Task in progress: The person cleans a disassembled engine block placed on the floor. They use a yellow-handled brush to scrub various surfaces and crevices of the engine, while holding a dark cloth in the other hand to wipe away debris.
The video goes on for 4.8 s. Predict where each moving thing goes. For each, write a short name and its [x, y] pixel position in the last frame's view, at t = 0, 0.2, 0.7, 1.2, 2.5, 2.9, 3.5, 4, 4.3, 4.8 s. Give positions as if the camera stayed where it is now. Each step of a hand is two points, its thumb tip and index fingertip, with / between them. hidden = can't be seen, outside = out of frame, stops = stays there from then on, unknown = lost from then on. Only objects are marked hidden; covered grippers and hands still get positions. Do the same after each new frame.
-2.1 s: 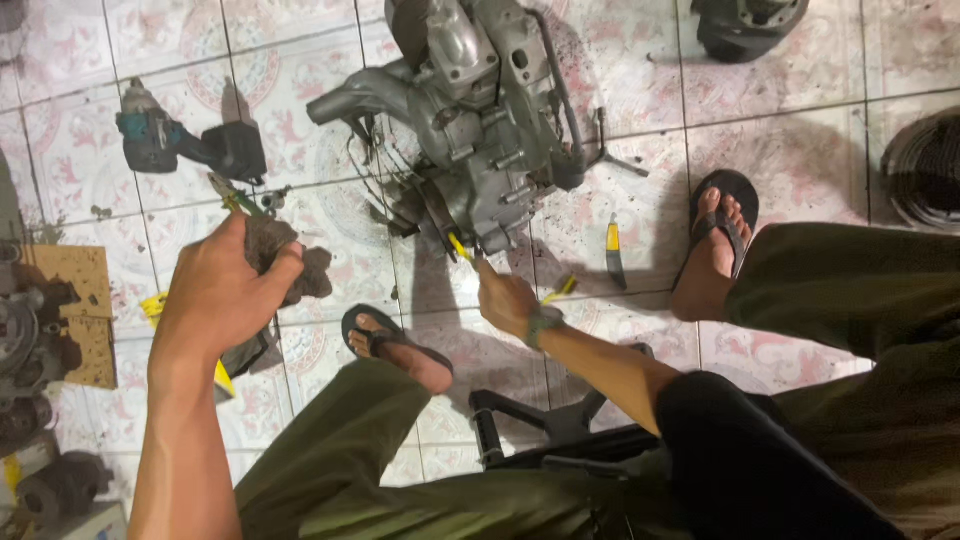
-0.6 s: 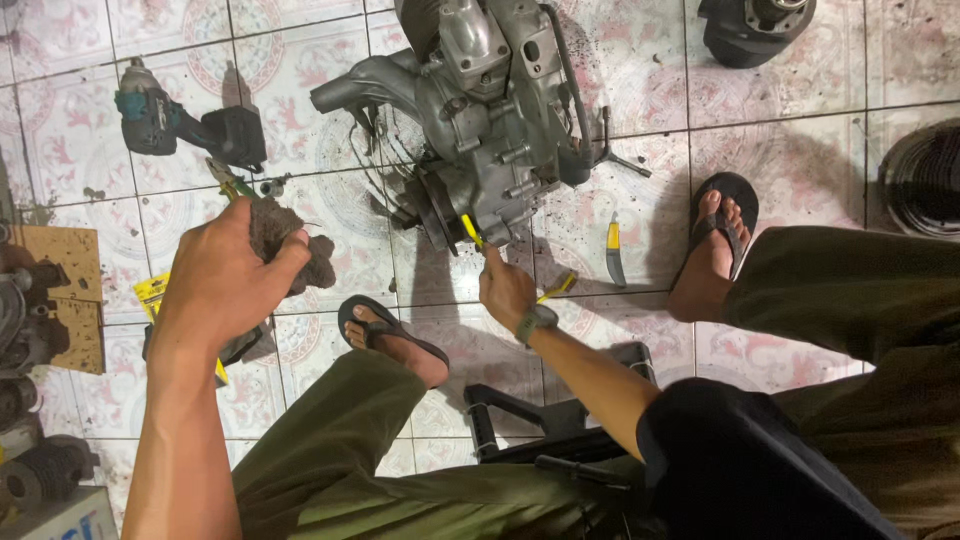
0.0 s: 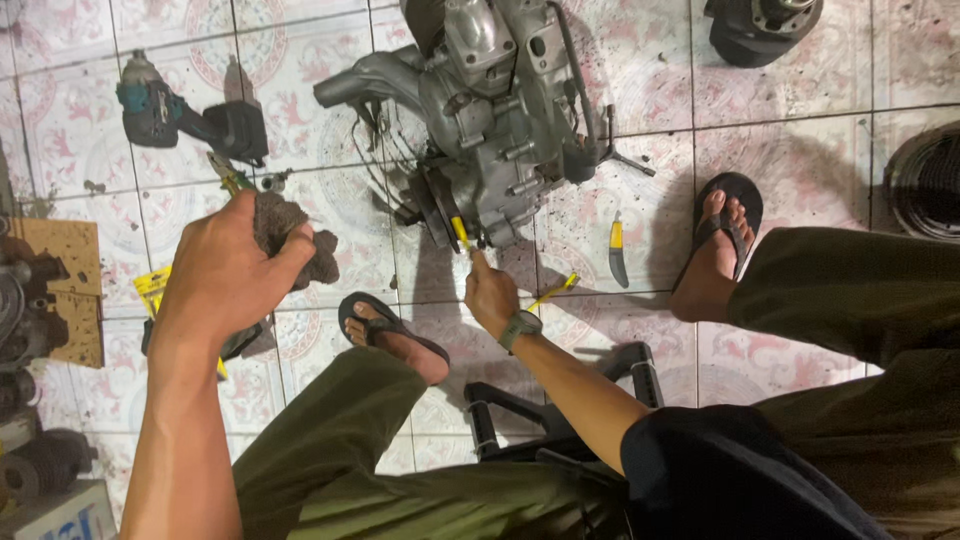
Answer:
yellow-handled brush: [465, 240] [480, 242] [485, 265] [479, 236] [478, 231] [479, 229] [491, 261] [484, 257] [486, 249] [477, 245]
dark cloth: [291, 234] [291, 234] [286, 238] [284, 243] [279, 247] [275, 247] [266, 243] stops
left hand: [304, 231]/[271, 244] [305, 231]/[270, 244] [298, 236]/[261, 255] [299, 241]/[259, 254] [293, 244]/[246, 219] [290, 245]/[248, 252] [283, 244]/[240, 260] [277, 244]/[235, 262] [280, 243]/[235, 259] [275, 243]/[229, 257]
right hand: [473, 274]/[470, 251] [487, 278]/[485, 256] [495, 302]/[493, 279] [488, 273]/[487, 251] [490, 269]/[486, 253] [488, 261]/[485, 245] [499, 297]/[496, 283] [492, 288]/[490, 275] [495, 284]/[491, 271] [491, 276]/[486, 263]

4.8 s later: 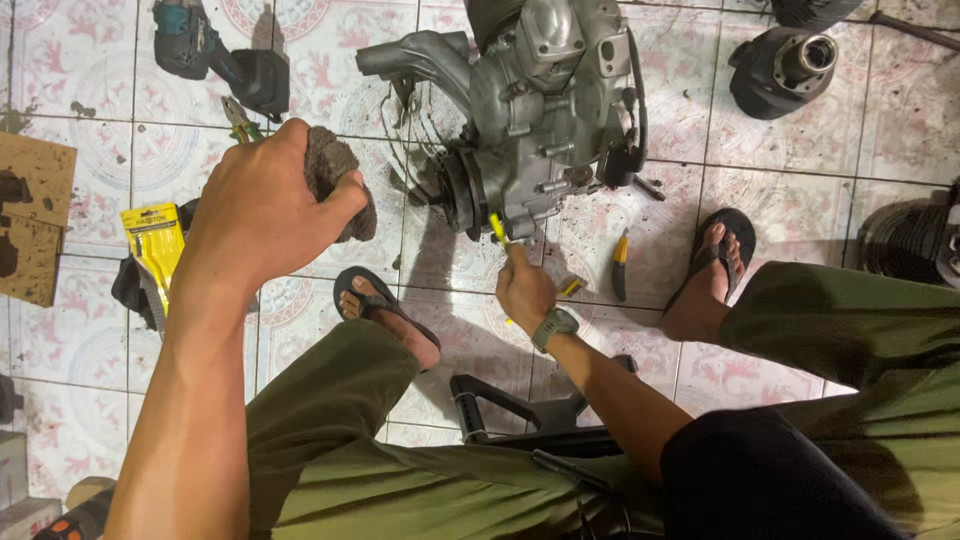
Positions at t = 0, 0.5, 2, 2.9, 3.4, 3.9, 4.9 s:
yellow-handled brush: [501, 234] [503, 174] [634, 37] outside outside [582, 180] [537, 188]
dark cloth: [336, 177] [337, 170] [439, 256] [463, 266] [507, 292] [496, 303] [462, 244]
grey metal engine block: [534, 102] [534, 102] [533, 100] [540, 103] [537, 103] [546, 113] [547, 116]
left hand: [355, 178]/[301, 185] [355, 174]/[301, 180] [457, 234]/[431, 202] [487, 243]/[460, 235] [531, 260]/[498, 262] [529, 281]/[496, 273] [457, 225]/[444, 229]
right hand: [510, 267]/[506, 253] [522, 211]/[512, 190] [629, 87]/[637, 76] [660, 44]/[660, 37] [658, 15]/[657, 6] [627, 220]/[621, 208] [545, 191]/[552, 191]

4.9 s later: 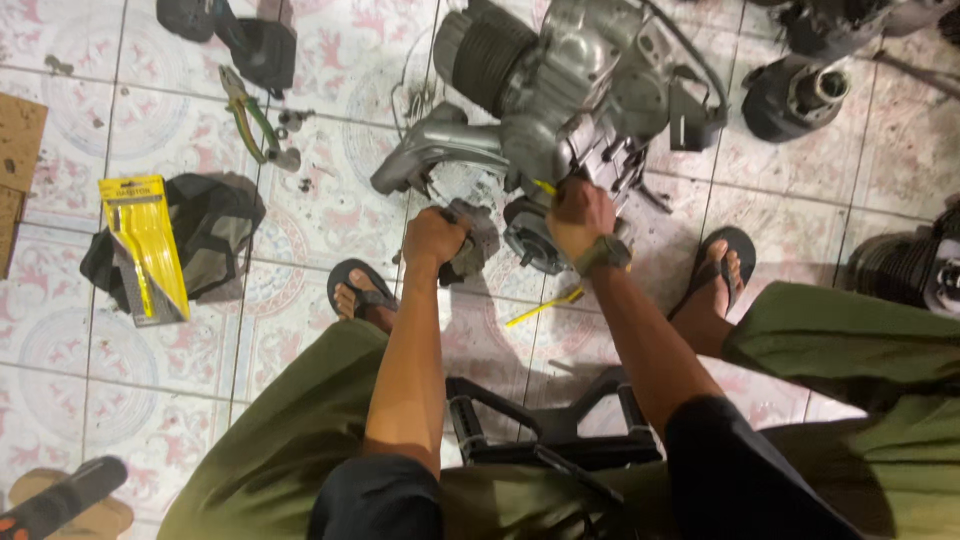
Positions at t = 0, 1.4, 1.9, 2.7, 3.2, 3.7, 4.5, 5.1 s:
yellow-handled brush: [549, 189] [600, 205] [596, 204] [581, 206] [599, 203] [598, 216] [605, 235] [610, 252]
dark cloth: [470, 240] [462, 235] [460, 226] [467, 220] [484, 206] [518, 268] [511, 292] [514, 285]
left hand: [468, 220]/[451, 223] [450, 211]/[429, 210] [448, 206]/[429, 207] [452, 204]/[436, 207] [467, 195]/[453, 192] [546, 215]/[509, 231] [542, 270]/[519, 266] [529, 271]/[510, 271]
right hand: [557, 193]/[564, 194] [616, 219]/[619, 212] [611, 227]/[614, 221] [608, 232]/[606, 229] [626, 234]/[622, 228] [631, 250]/[622, 238] [634, 273]/[627, 262] [630, 290]/[632, 290]

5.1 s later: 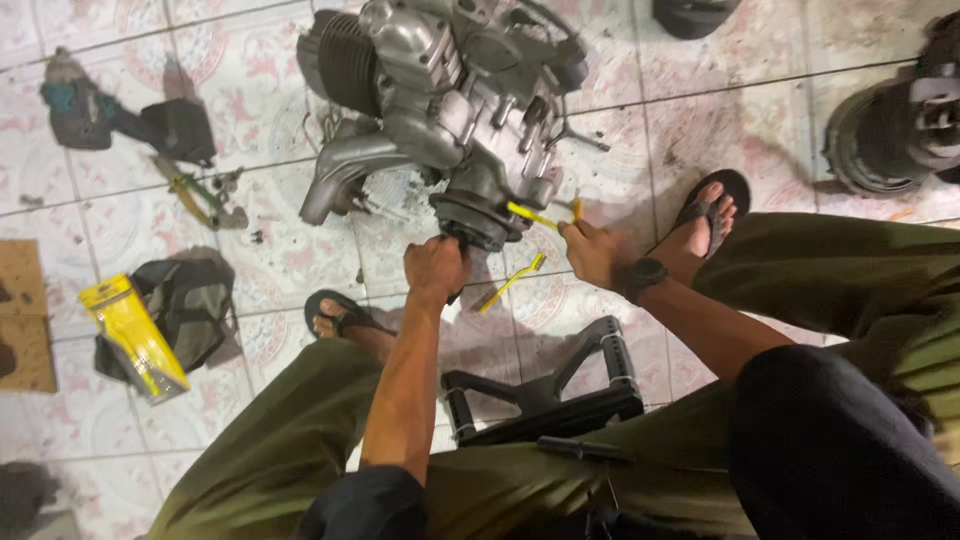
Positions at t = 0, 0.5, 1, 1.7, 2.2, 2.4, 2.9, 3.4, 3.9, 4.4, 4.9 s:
yellow-handled brush: [535, 218] [521, 222] [461, 218] [476, 224] [467, 214] [498, 262] [479, 227] [471, 221] [462, 229] [481, 257] [475, 245]
dark cloth: [459, 278] [424, 256] [397, 239] [402, 250] [401, 250] [402, 254] [400, 240] [402, 250] [401, 246] stops
left hand: [466, 260]/[453, 265] [428, 253]/[417, 254] [404, 240]/[392, 241] stops
right hand: [567, 248]/[569, 248] [551, 247]/[545, 236] [486, 260]/[489, 240] [501, 274]/[503, 264] [496, 264]/[493, 245] [524, 298]/[514, 277] [504, 276]/[507, 258] [496, 264]/[498, 248] [494, 274]/[493, 257] [504, 290]/[500, 269] [500, 279]/[501, 270]

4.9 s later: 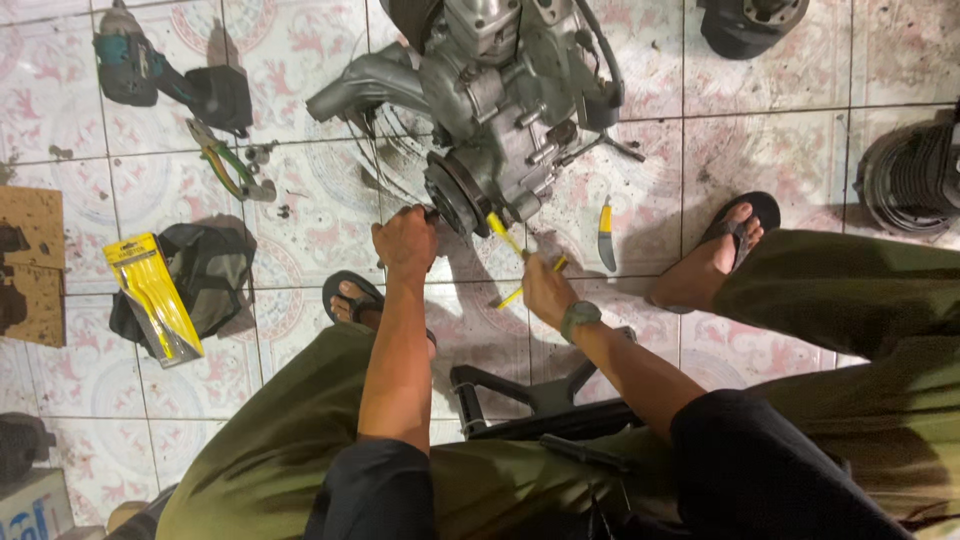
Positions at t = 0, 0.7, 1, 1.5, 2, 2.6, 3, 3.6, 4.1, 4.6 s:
yellow-handled brush: [506, 235] [502, 235] [513, 230] [519, 253] [505, 246] [509, 234] [529, 239] [504, 220] [504, 212] [497, 217]
right hand: [526, 272]/[529, 263] [519, 275]/[519, 255] [528, 272]/[524, 254] [533, 268]/[526, 272] [515, 255]/[509, 261] [516, 244]/[514, 245] [540, 252]/[535, 253] [520, 261]/[523, 249] [508, 265]/[508, 252] [505, 267]/[506, 254]

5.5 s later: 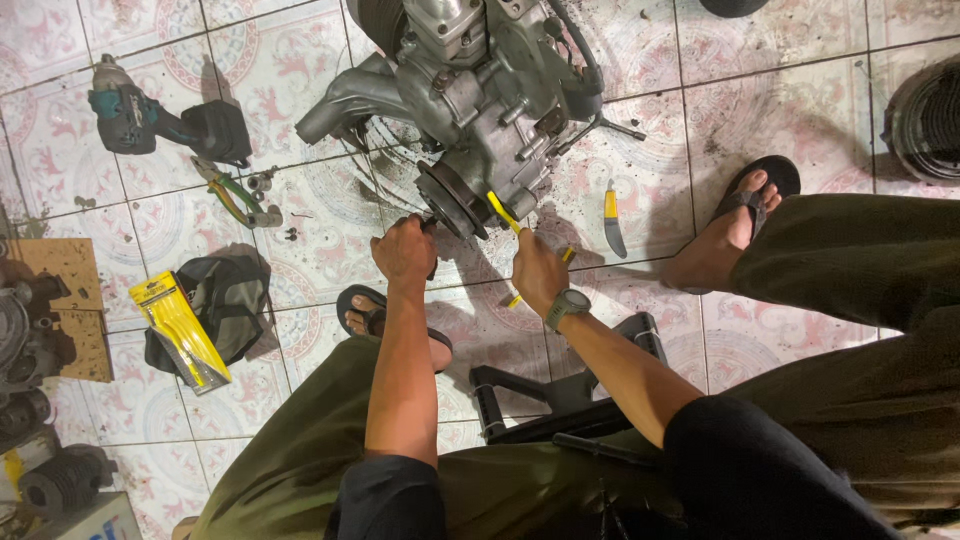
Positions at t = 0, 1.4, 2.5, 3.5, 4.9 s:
yellow-handled brush: [506, 214] [502, 231] [531, 234] [491, 170] [492, 149]
dark cloth: [430, 246] [429, 251] [412, 278] [434, 249] [438, 246]
left hand: [429, 230]/[421, 234] [418, 231]/[421, 233] [412, 249]/[408, 244] [425, 230]/[422, 222] [429, 230]/[426, 225]
right hand: [512, 256]/[513, 243] [517, 267]/[518, 254] [555, 252]/[556, 232] [504, 177]/[507, 172] [519, 162]/[522, 163]

